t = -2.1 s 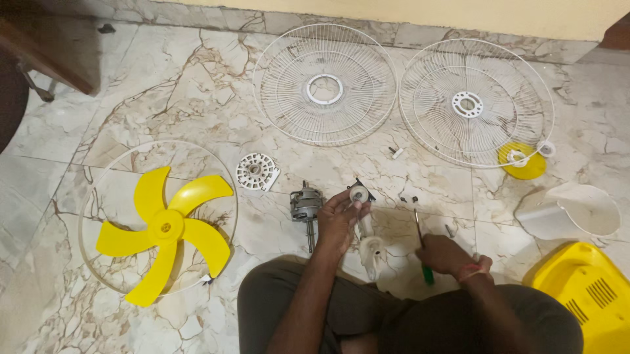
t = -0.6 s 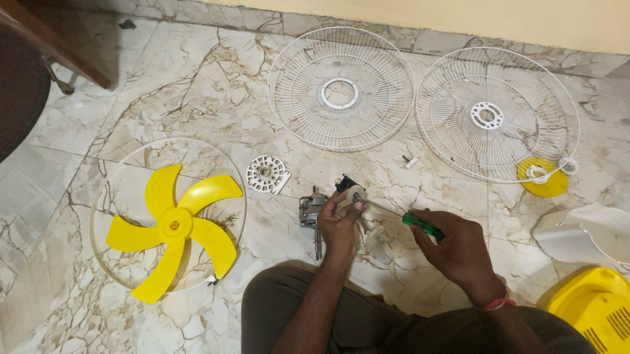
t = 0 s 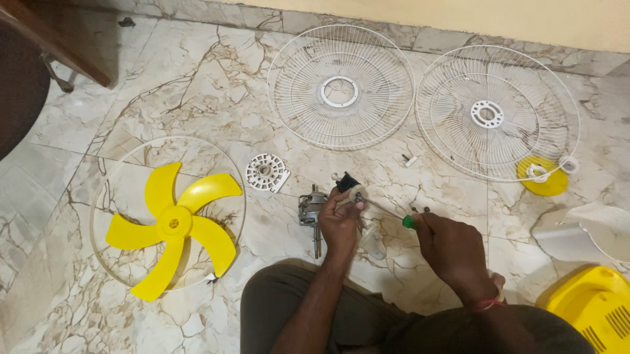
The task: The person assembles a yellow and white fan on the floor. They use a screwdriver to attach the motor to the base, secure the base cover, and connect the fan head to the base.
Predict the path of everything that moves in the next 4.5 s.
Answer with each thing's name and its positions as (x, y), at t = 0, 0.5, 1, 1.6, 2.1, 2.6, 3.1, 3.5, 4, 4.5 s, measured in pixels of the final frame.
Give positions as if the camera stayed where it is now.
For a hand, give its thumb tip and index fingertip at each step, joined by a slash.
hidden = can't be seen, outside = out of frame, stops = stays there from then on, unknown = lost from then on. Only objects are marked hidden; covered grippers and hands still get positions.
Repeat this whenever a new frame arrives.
green-handled screwdriver: (406, 220) (400, 222) (399, 220) (397, 223) (399, 224) (393, 225) (396, 227) (393, 230) (412, 245) (392, 282)
left hand: (362, 204)/(350, 190) (357, 203)/(347, 187) (357, 202)/(349, 190) (357, 203)/(350, 190) (356, 203)/(350, 190) (355, 203)/(349, 189) (355, 203)/(355, 191) (360, 204)/(360, 192) (350, 199)/(344, 185) (357, 204)/(353, 193)
right hand: (412, 221)/(413, 221) (404, 225)/(407, 220) (400, 231)/(410, 217) (399, 226)/(402, 225) (398, 226)/(403, 228) (392, 232)/(399, 221) (395, 232)/(399, 219) (395, 231)/(392, 236) (411, 246)/(413, 252) (401, 263)/(403, 248)

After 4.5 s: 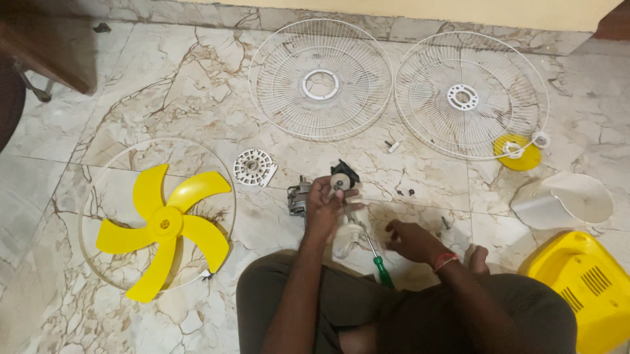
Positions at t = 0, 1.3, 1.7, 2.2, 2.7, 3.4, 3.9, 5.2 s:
black and white oscillation gearbox: (343, 178) (364, 190) (359, 193) (366, 195) stops
grey metal fan motor: (300, 199) (300, 199) (300, 199) (300, 199) (300, 199) (303, 198) (313, 204) (313, 204)
short metal bolt: (445, 222) (445, 222) (445, 222) (449, 225) (437, 231) (417, 242) stops
left hand: (341, 190)/(337, 179) (367, 202)/(368, 195) (370, 204)/(340, 197) (371, 210)/(354, 192) (289, 202)/(279, 198) (319, 200)/(280, 190) (295, 195)/(274, 186) (343, 205)/(340, 199)
right hand: (389, 244)/(390, 230) (443, 187)/(445, 179) (464, 206)/(463, 201) (446, 227)/(449, 227) (440, 229)/(446, 227) (589, 235)/(601, 229) (515, 277)/(520, 273) (616, 275)/(623, 248)

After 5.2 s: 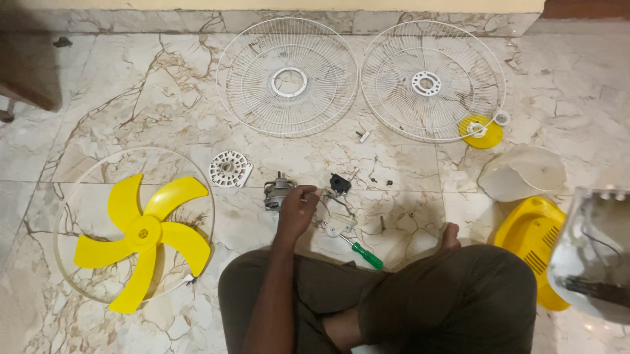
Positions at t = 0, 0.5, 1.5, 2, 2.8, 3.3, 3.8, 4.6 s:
white fan stand column: (594, 251) (383, 184) (348, 209) (336, 205) (340, 203) (356, 210) hidden hidden
yellow fan base cover: (532, 246) (532, 246) (532, 246) (549, 249) (609, 218) (482, 223) (372, 235) (342, 206)
left hand: (317, 193)/(314, 188) (345, 187)/(358, 171) (308, 182)/(335, 172) (298, 175)/(327, 166) (305, 182)/(319, 183) (334, 181)/(354, 186) (327, 198)/(349, 195) (305, 185)/(330, 173)
right hand: (561, 232)/(566, 207) (405, 185)/(400, 171) (364, 206)/(359, 189) (556, 248)/(626, 252) outside (504, 162)/(499, 153) (356, 159)/(349, 151) (387, 141)/(394, 109)

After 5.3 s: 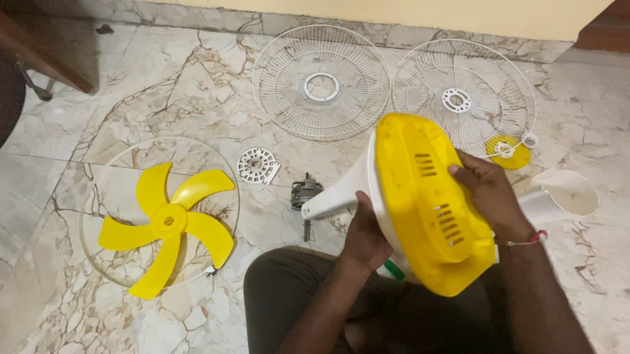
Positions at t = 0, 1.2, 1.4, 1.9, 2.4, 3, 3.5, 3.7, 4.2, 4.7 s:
yellow fan base cover: (433, 203) (376, 210) (358, 205) (377, 212) (383, 216) (382, 216) (383, 216) (386, 217) (387, 235) (408, 262)
left hand: (359, 197)/(396, 183) (347, 213)/(365, 200) (335, 201)/(351, 186) (355, 203)/(368, 186) (362, 210)/(374, 194) (355, 197)/(375, 185) (356, 192)/(383, 181) (356, 191)/(385, 181) (349, 210)/(380, 204) (340, 200)/(386, 203)
right hand: (451, 168)/(442, 152) (458, 170)/(443, 161) (444, 193)/(442, 189) (339, 188)/(349, 186) (349, 192)/(356, 191) (409, 149)/(411, 138) (402, 160)/(402, 154) (405, 159)/(404, 156) (419, 180)/(416, 174) (434, 194)/(431, 188)

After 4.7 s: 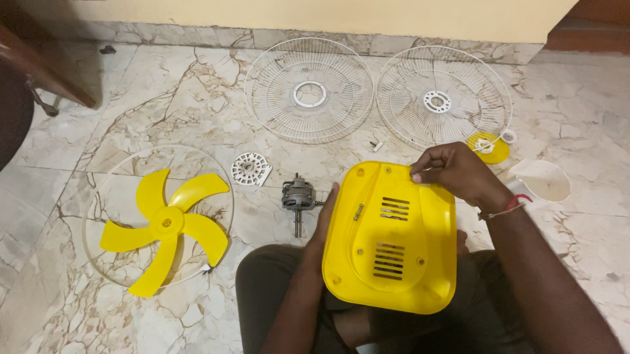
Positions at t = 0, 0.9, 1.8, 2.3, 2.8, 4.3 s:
green-handled screwdriver: hidden hidden hidden (474, 175) (398, 163) (386, 170)
yellow fan base cover: (390, 236) (389, 226) (379, 262) (373, 270) stops
left hand: (331, 188)/(373, 191) (330, 199)/(352, 187) (306, 236)/(333, 219) (312, 238)/(336, 229) stops
right hand: (416, 179)/(413, 175) (430, 142)/(423, 133) (415, 251)/(410, 254) (492, 169)/(497, 153) (413, 155)/(421, 134) (393, 165)/(399, 140)

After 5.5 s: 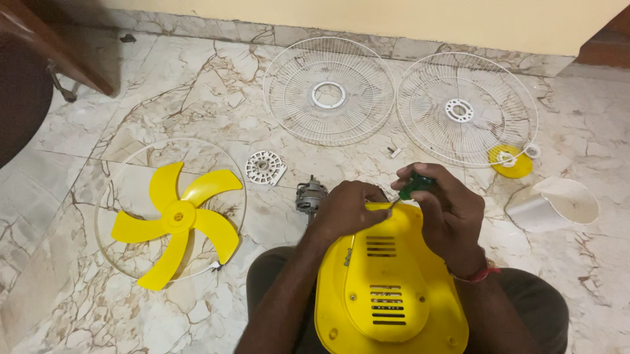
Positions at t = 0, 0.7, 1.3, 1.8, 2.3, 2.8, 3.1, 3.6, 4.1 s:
green-handled screwdriver: (409, 190) (405, 192) (404, 201) (409, 206) (416, 205) (420, 204) (417, 200) (418, 211) (416, 207)
yellow fan base cover: (390, 280) (390, 288) (394, 294) (399, 299) (401, 299) (401, 299) (405, 298) (406, 294) (409, 296)
left hand: (387, 217)/(382, 206) (386, 223)/(385, 213) (390, 228)/(389, 215) (390, 240)/(396, 222) (398, 234)/(398, 220) (405, 235)/(400, 223) (405, 231)/(403, 220) (394, 240)/(397, 216) (397, 240)/(398, 217)
right hand: (417, 191)/(417, 167) (399, 199)/(420, 168) (417, 204)/(422, 187) (414, 198)/(410, 180) (420, 203)/(416, 182) (413, 204)/(430, 179) (418, 214)/(410, 185) (438, 221)/(416, 206) (439, 211)/(452, 192)

